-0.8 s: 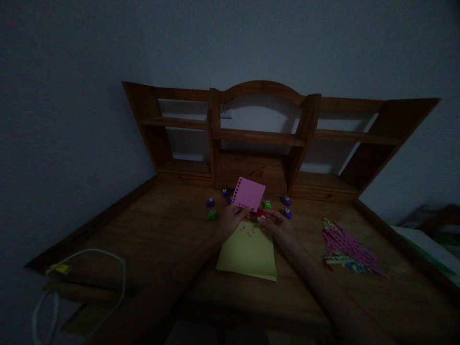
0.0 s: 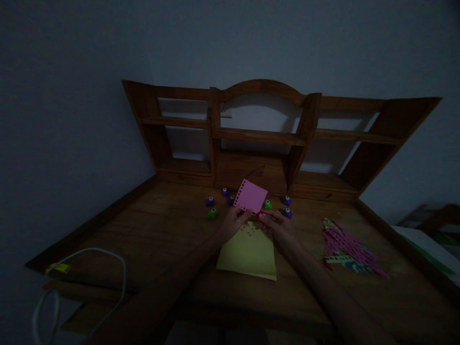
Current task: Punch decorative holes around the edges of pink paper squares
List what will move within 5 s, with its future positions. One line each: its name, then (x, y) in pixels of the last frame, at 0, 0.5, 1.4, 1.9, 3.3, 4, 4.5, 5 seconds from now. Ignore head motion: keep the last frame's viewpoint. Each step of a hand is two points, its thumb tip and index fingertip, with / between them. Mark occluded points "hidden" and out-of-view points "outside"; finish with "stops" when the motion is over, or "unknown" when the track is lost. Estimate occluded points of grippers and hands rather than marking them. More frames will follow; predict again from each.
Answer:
pink paper square: (251, 196) (258, 200) (257, 202) (258, 204) (255, 200) (251, 198) (250, 198) (255, 202)
red craft punch: (259, 216) (259, 220) (259, 220) (260, 222) (260, 218) (262, 217) (266, 217) (274, 220)
left hand: (253, 211)/(254, 214) (256, 216)/(256, 217) (257, 218)/(256, 220) (259, 221)/(257, 223) (252, 209)/(252, 215) (249, 206)/(249, 214) (248, 206)/(247, 217) (253, 208)/(251, 218)
right hand: (262, 217)/(260, 213) (261, 219)/(258, 218) (262, 219)/(258, 218) (262, 222)/(260, 221) (262, 221)/(262, 214) (265, 217)/(263, 212) (272, 213)/(267, 212) (265, 223)/(262, 220)

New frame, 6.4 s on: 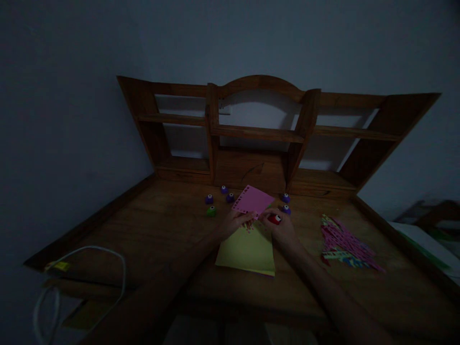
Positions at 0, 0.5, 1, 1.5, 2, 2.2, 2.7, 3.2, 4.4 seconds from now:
pink paper square: (254, 201) (255, 199) (253, 200) (254, 209) (253, 213) (254, 217) (255, 216) (255, 213) (249, 208)
left hand: (255, 214)/(255, 219) (256, 211)/(254, 217) (256, 215)/(254, 224) (249, 205)/(242, 223) (257, 214)/(254, 223) (256, 216)/(253, 225) (255, 219)/(251, 225) (255, 219)/(253, 224) (247, 209)/(247, 215)
right hand: (260, 218)/(261, 219) (259, 218)/(260, 219) (258, 221)/(259, 223) (263, 218)/(261, 217) (258, 222)/(256, 222) stops

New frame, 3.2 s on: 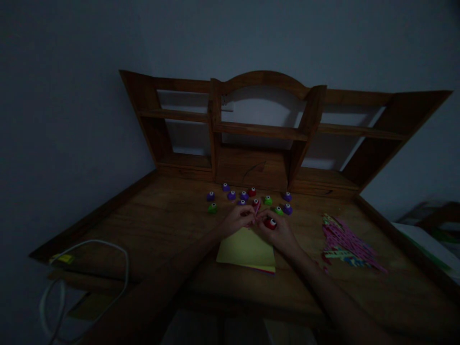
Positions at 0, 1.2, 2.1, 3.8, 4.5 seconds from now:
pink paper square: (257, 211) (250, 206) (251, 204) (272, 201) (258, 198)
red craft punch: (270, 223) (272, 222) (288, 215) (291, 213) (284, 208)
left hand: (257, 217)/(254, 222) (249, 207)/(249, 212) (251, 207)/(251, 211) (253, 202)/(254, 204) (256, 211)/(254, 215)
right hand: (259, 222)/(256, 222) (261, 221)/(259, 221) (279, 213)/(278, 219) (277, 207)/(275, 204) (278, 201)/(272, 208)

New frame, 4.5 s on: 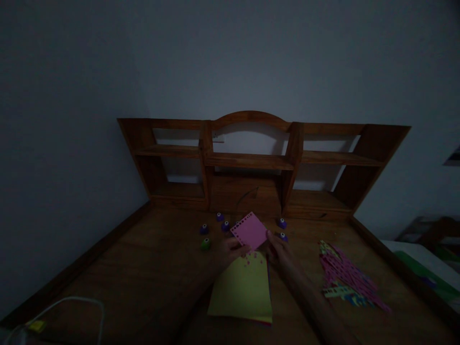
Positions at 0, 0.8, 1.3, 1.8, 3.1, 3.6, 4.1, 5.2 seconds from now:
pink paper square: (250, 232) (239, 221) (232, 218) (242, 224) (236, 220) (229, 214) (228, 213) (228, 219)
red craft punch: (277, 241) (271, 243) (268, 244) (262, 243) (254, 246) stops
purple craft punch: hidden hidden (235, 239) (235, 239) (235, 239) (235, 239) (235, 239) (246, 235)
left hand: (249, 248)/(247, 251) (243, 240)/(243, 236) (239, 235)/(239, 235) (240, 237)/(242, 245) (239, 237)/(241, 239) (232, 230)/(235, 231) stops

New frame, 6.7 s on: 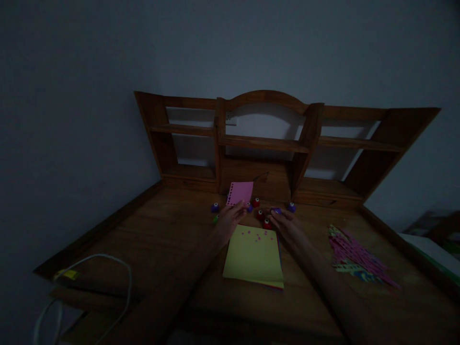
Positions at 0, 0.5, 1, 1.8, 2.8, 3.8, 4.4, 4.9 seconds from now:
pink paper square: (240, 195) (246, 199) (246, 199) (256, 201) (258, 203) (261, 207) (260, 205) (248, 198)
purple craft punch: (277, 213) (275, 215) (270, 219) (264, 220) (264, 221) (263, 224) (264, 223) (261, 226)
left hand: (243, 204)/(244, 204) (251, 209)/(251, 214) (252, 209)/(250, 220) (255, 213)/(253, 220) (255, 214)/(255, 225) (259, 218)/(255, 231) (260, 218)/(256, 230) (250, 208)/(251, 210)
right hand: (274, 214)/(274, 210) (270, 217)/(269, 211) (272, 213)/(265, 216) (264, 226)/(262, 218) (264, 221)/(261, 220) (264, 224)/(263, 225) (264, 225)/(261, 221) (258, 230)/(257, 225)

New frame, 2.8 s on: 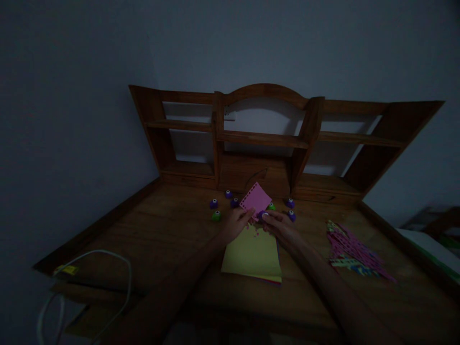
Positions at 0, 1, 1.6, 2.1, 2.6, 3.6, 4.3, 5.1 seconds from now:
pink paper square: (256, 199) (259, 203) (258, 201) (246, 194) (251, 194) (256, 195) stops
left hand: (253, 210)/(254, 220) (257, 214)/(253, 227) (258, 214)/(254, 226) (248, 204)/(249, 206) (249, 206)/(251, 208) (252, 208)/(255, 208) stops
right hand: (262, 217)/(259, 215) (262, 220)/(261, 221) (262, 221)/(259, 217) (256, 226)/(255, 221) (260, 222)/(258, 215) stops

